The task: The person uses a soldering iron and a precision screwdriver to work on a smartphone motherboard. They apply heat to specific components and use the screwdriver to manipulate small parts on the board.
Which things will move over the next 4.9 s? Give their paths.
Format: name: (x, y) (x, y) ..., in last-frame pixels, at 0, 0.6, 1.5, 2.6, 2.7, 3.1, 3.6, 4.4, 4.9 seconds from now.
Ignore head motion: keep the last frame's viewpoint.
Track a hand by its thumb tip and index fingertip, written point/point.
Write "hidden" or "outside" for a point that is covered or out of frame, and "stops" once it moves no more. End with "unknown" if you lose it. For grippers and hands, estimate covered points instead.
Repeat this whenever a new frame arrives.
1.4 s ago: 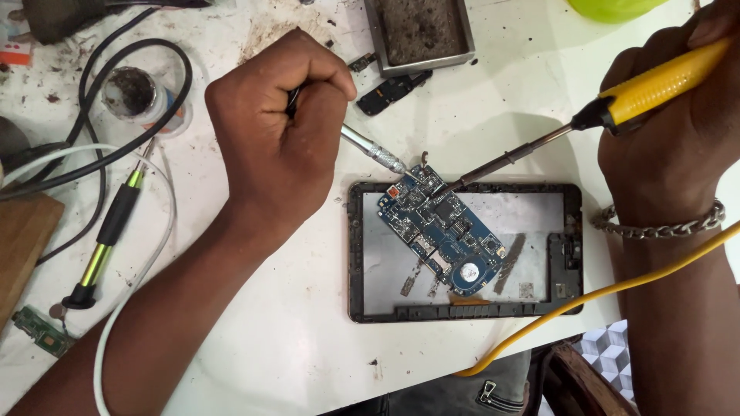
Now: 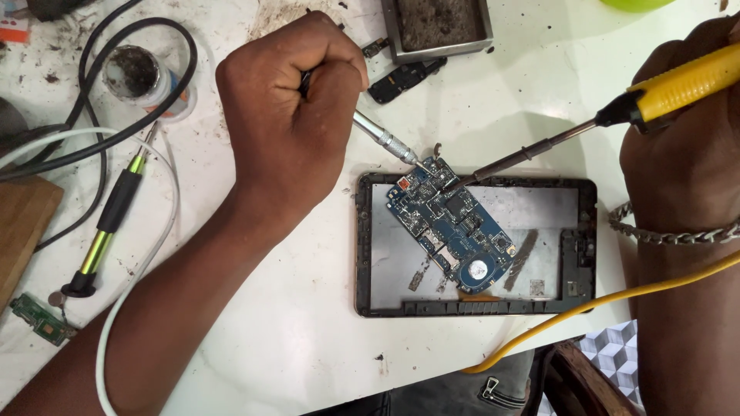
yellow-handled soldering iron: (619, 111) (632, 162) (649, 285) (604, 343) (604, 343) (610, 344) (610, 336) (623, 339) (625, 338)
left hand: (333, 66)/(357, 86) (346, 67)/(360, 86) (346, 70)/(360, 92) (352, 74)/(363, 96) (353, 74)/(362, 99) (350, 72)/(363, 97) (343, 79)/(346, 109) (342, 76)/(349, 110) (343, 78)/(353, 111)
right hand: outside/(695, 81) outside/(698, 122) (631, 283)/(641, 276) (659, 322)/(646, 287) (660, 325)/(648, 289) (657, 327)/(647, 289) (653, 326)/(640, 291) (657, 333)/(621, 315) (662, 333)/(620, 326)

